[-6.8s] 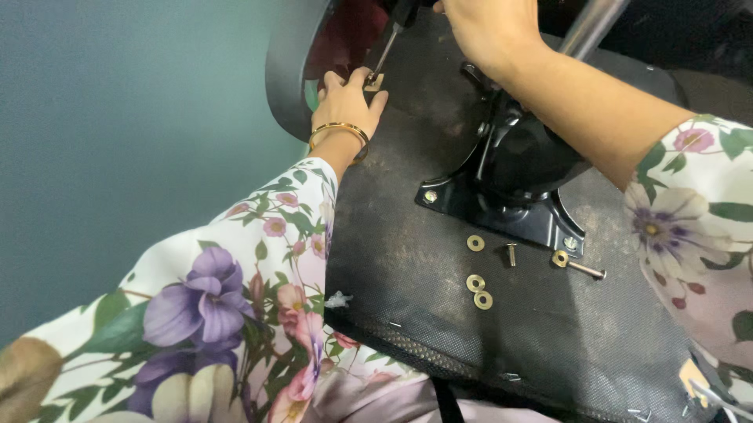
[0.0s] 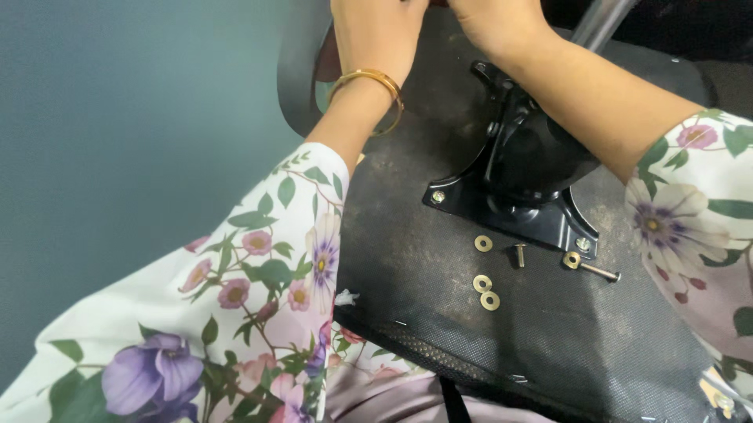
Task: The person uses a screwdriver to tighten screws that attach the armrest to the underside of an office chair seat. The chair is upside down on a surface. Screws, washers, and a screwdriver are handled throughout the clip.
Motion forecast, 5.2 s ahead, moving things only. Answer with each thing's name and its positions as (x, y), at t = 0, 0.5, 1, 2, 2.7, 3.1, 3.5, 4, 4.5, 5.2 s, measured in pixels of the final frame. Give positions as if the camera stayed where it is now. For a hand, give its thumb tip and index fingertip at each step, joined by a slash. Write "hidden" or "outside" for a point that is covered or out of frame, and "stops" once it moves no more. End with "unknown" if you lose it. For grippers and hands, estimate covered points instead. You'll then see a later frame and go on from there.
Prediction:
black-handled screwdriver: hidden (387, 1) outside outside outside outside outside outside outside outside
left hand: outside/(398, 4) outside outside outside outside (401, 13)/outside (427, 134)/(385, 83) stops
right hand: outside outside/(462, 2) outside (454, 13)/outside outside outside outside outside outside outside

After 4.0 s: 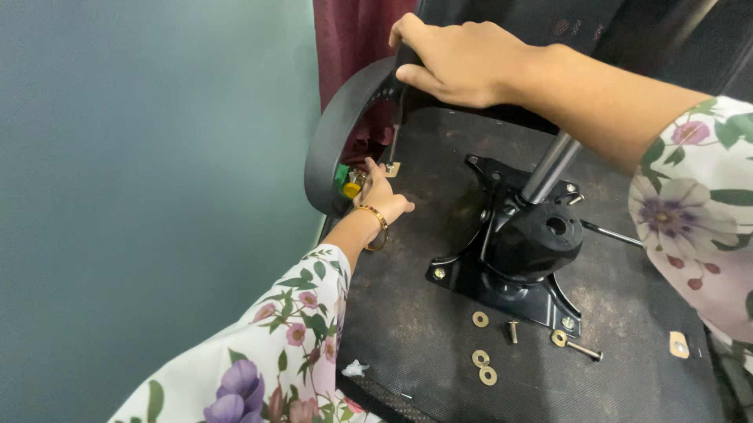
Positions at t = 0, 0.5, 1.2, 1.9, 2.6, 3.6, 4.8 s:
black-handled screwdriver: (402, 94) (411, 95) (399, 99) (406, 101) (413, 96) (415, 102) (346, 90)
metal armrest screw: (389, 168) (388, 166) (388, 166) (388, 160) (387, 158) (382, 162) (368, 161)
left hand: (411, 207)/(365, 155) (407, 209)/(366, 158) (407, 208)/(367, 159) (406, 212)/(372, 158) (406, 215)/(369, 157) (403, 216)/(367, 159) (362, 90)/(315, 43)
right hand: (404, 75)/(409, 42) (403, 61)/(448, 40) (387, 74)/(410, 39) (396, 78)/(413, 50) (399, 57)/(448, 62) (411, 71)/(451, 31) (451, 146)/(466, 128)

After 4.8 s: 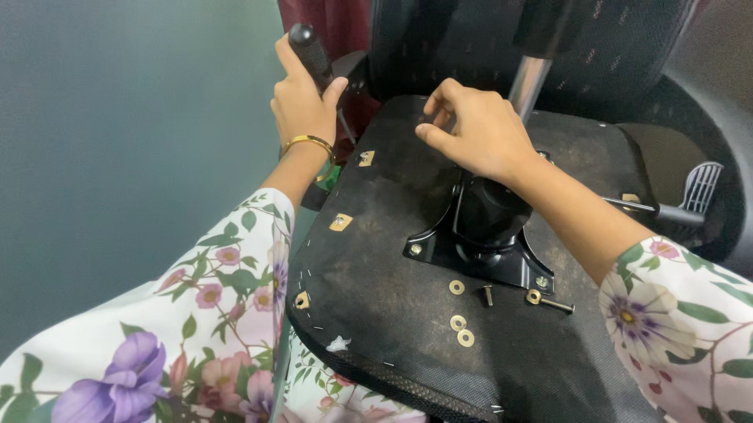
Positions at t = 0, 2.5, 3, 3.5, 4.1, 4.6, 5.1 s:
black-handled screwdriver: (325, 82) (342, 77) (336, 74) (339, 79) (325, 78) (336, 74) (335, 69)
left hand: (341, 82)/(292, 38) (326, 10)/(332, 12) outside/(330, 10) outside/(351, 9) outside/(342, 8) (330, 1)/(359, 23) (332, 125)/(342, 149)

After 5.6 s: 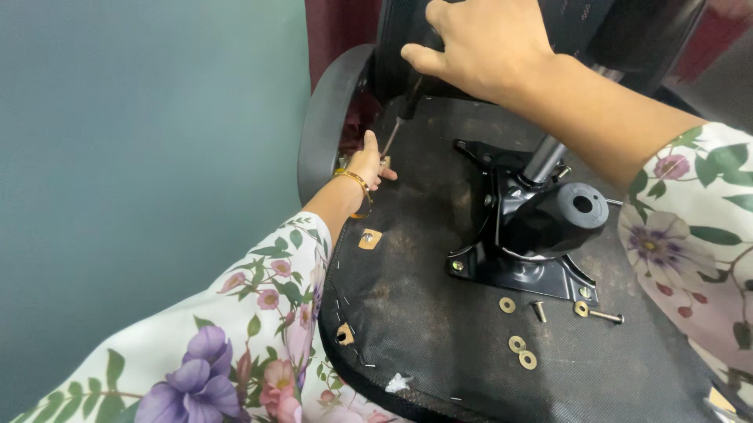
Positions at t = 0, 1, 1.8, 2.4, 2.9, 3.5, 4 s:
black-handled screwdriver: (413, 94) (388, 90) (406, 87) (399, 67) (404, 73) (388, 86) (406, 82)
left hand: (371, 131)/(384, 159) (373, 135)/(394, 181) (383, 137)/(385, 168) (426, 79)/(421, 60) (439, 70)/(420, 43) (414, 68)/(409, 64) (438, 88)/(421, 73)
right hand: (412, 54)/(452, 29) (372, 41)/(408, 20) (393, 45)/(443, 32) (392, 60)/(381, 28) (382, 38)/(430, 25) (395, 49)/(384, 24) (393, 38)/(439, 36)

